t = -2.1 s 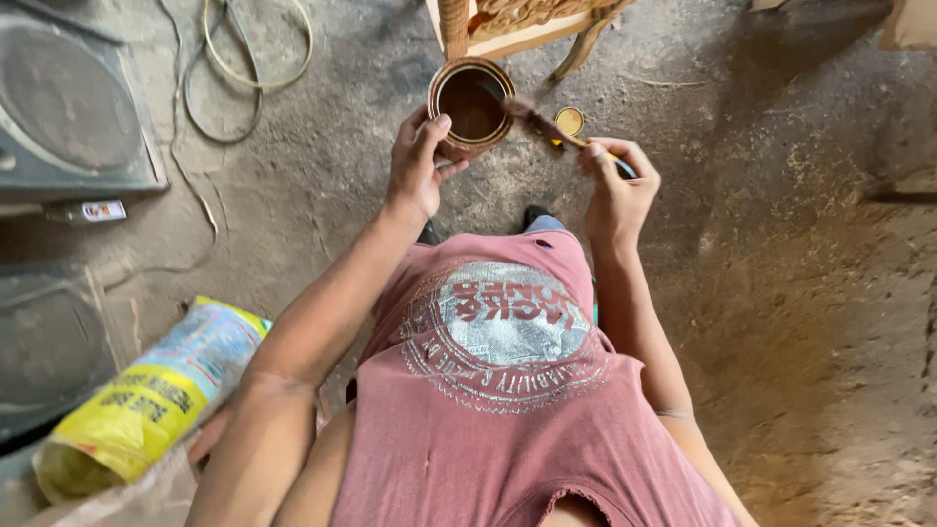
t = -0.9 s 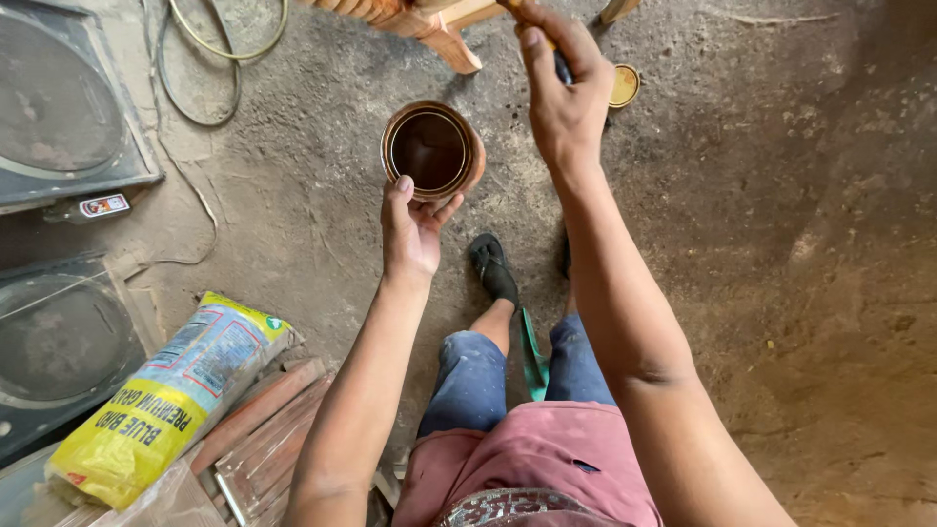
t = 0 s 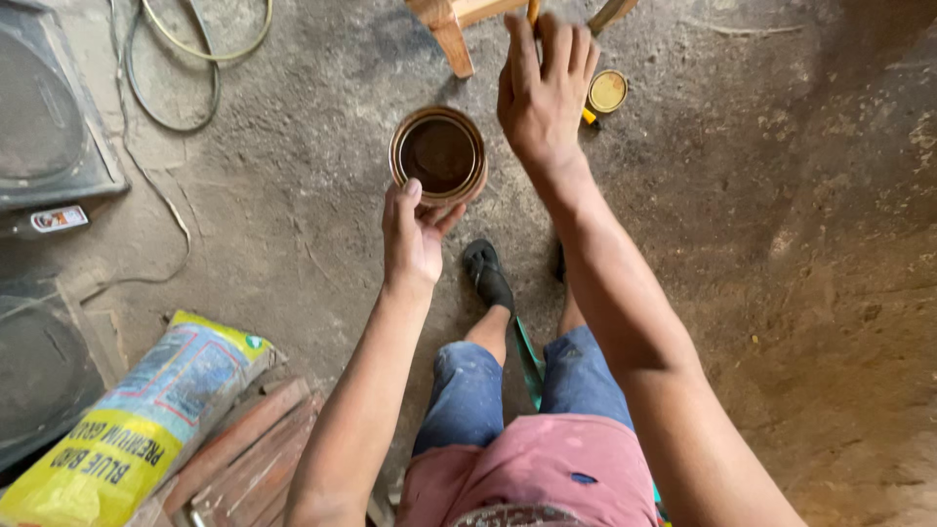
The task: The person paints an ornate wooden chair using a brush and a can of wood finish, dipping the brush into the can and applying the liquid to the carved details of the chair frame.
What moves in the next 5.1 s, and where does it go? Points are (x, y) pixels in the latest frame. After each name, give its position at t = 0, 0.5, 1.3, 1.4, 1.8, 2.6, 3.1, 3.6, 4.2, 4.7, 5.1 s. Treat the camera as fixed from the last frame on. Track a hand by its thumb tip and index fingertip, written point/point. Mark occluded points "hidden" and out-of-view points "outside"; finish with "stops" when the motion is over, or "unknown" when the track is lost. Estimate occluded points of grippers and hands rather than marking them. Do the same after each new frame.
open can of brown wood finish: (438, 155) (429, 168) (438, 166) (440, 162) (442, 164) (439, 164) (488, 155) (556, 136) (565, 142) (546, 127) (535, 132)
stained paintbrush with orange and black handle: (533, 15) (566, 12) (543, 23) (537, 23) (552, 58) (550, 27) (605, 133) (683, 153) (668, 145) (648, 135) (657, 151)
left hand: (412, 185)/(417, 167) (406, 197)/(412, 182) (415, 189)/(420, 175) (415, 189)/(420, 175) (420, 189)/(422, 173) (418, 190)/(418, 176) (467, 180)/(461, 159) (535, 161)/(519, 140) (552, 157)/(525, 143) (536, 139)/(519, 129) (525, 146)/(510, 141)
right hand: (523, 48)/(519, 6) (581, 28)/outside (546, 45)/(551, 17) (546, 32)/(547, 7) (555, 32)/(546, 19) (568, 47)/(567, 22) (612, 156)/(615, 140) (693, 171)/(706, 156) (673, 158)/(680, 145) (654, 143)/(657, 135) (663, 160)/(667, 148)

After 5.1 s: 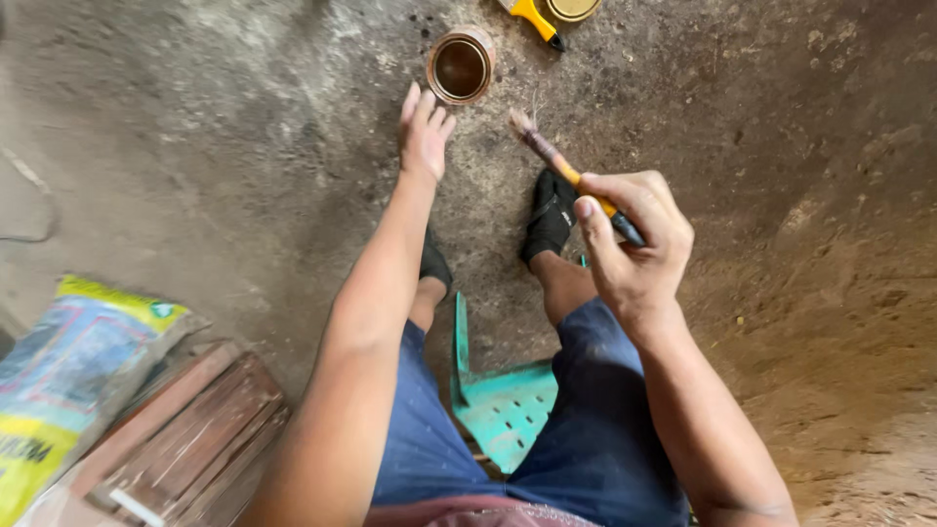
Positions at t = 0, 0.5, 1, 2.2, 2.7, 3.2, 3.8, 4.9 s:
stained paintbrush with orange and black handle: (574, 177) (507, 451) (612, 186) (486, 105) (496, 94) (504, 86) hidden outside
turquoise plastic stool: (508, 410) (508, 410) (518, 397) (511, 328) stops
left hand: (435, 94)/(422, 80) (456, 481)/(421, 443) (524, 324)/(520, 316) unknown
right hand: (585, 195)/(592, 175) (525, 491)/(539, 493) (577, 163)/(603, 186) (467, 106)/(472, 100) (447, 86)/(450, 71) (517, 84)/(523, 78) outside outside

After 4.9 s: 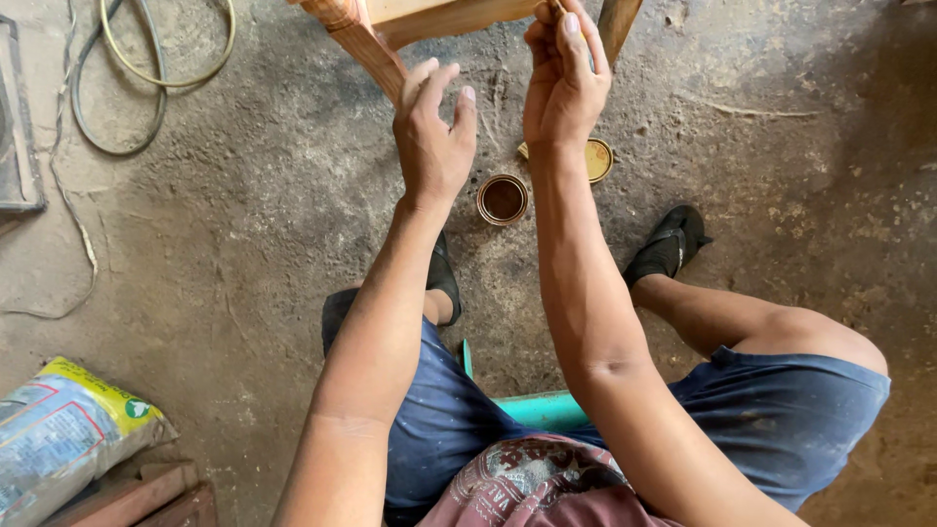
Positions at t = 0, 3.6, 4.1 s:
stained paintbrush with orange and black handle: (556, 7) (566, 193) outside
right hand: (572, 24)/outside (581, 188)/(583, 189) (636, 3)/outside

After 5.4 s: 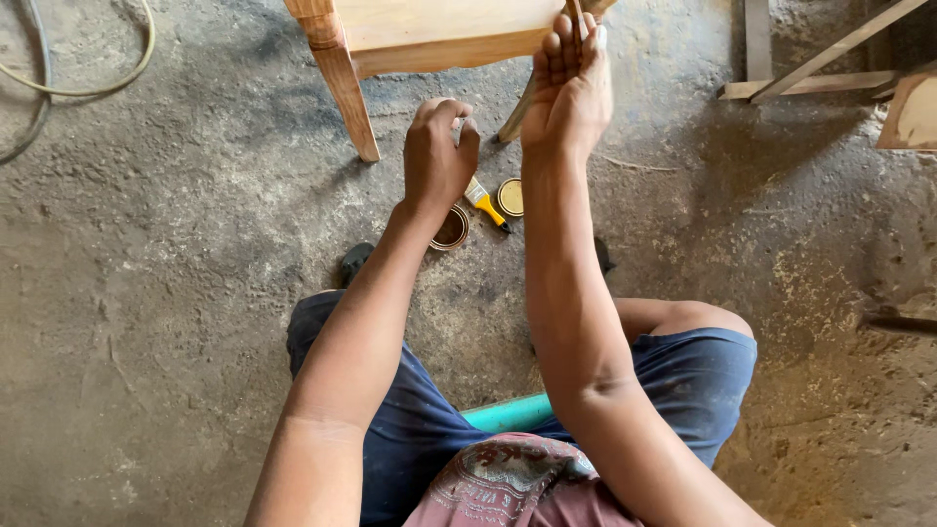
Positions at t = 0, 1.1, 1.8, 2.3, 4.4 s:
stained paintbrush with orange and black handle: (577, 18) outside outside outside hidden
right hand: (599, 33)/(584, 12) outside outside outside unknown

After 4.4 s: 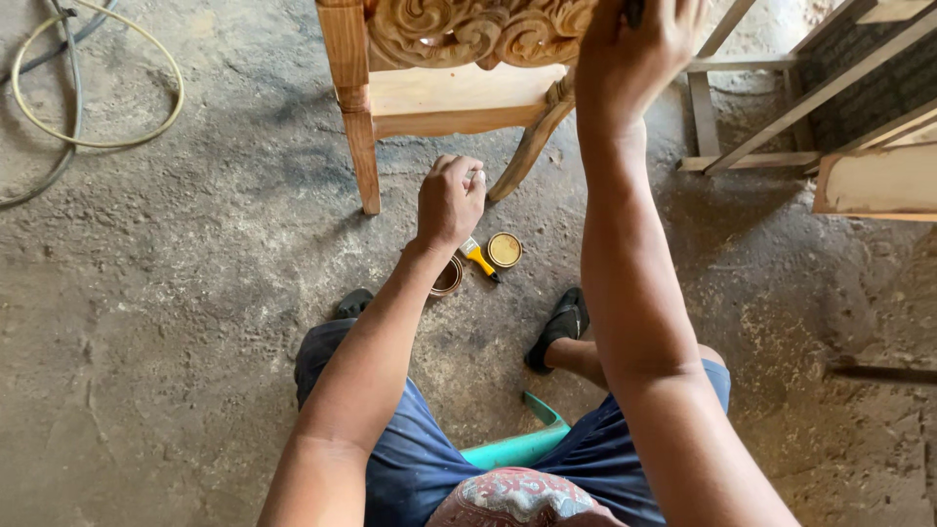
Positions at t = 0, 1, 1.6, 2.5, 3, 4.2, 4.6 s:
stained paintbrush with orange and black handle: hidden outside outside (563, 222) (515, 237) (657, 229) outside
left hand: (481, 174)/(478, 167) (485, 177)/(484, 168) (480, 176)/(480, 170) (527, 241)/(537, 244) (519, 244)/(516, 246) (641, 258)/(645, 259) outside/(921, 460)

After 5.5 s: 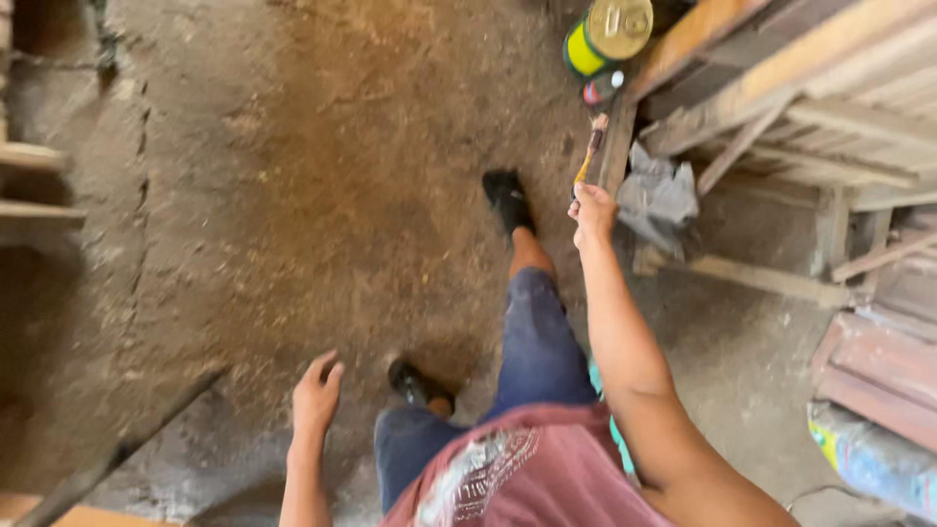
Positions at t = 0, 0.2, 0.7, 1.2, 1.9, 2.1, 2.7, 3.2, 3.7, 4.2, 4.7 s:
stained paintbrush with orange and black handle: (589, 158) (609, 82) hidden hidden hidden hidden hidden hidden hidden hidden hidden
left hand: (341, 366)/(334, 353) (374, 339)/(364, 340) (403, 195)/(391, 177) outside outside outside (472, 511)/(478, 500) outside outside (541, 513)/(542, 490) (541, 492)/(541, 481)
right hand: (578, 176)/(576, 180) (600, 84)/(597, 93) (536, 92)/(541, 87) (292, 472)/(267, 501) outside outside outside outside outside (485, 511)/(480, 511) (486, 464)/(478, 472)

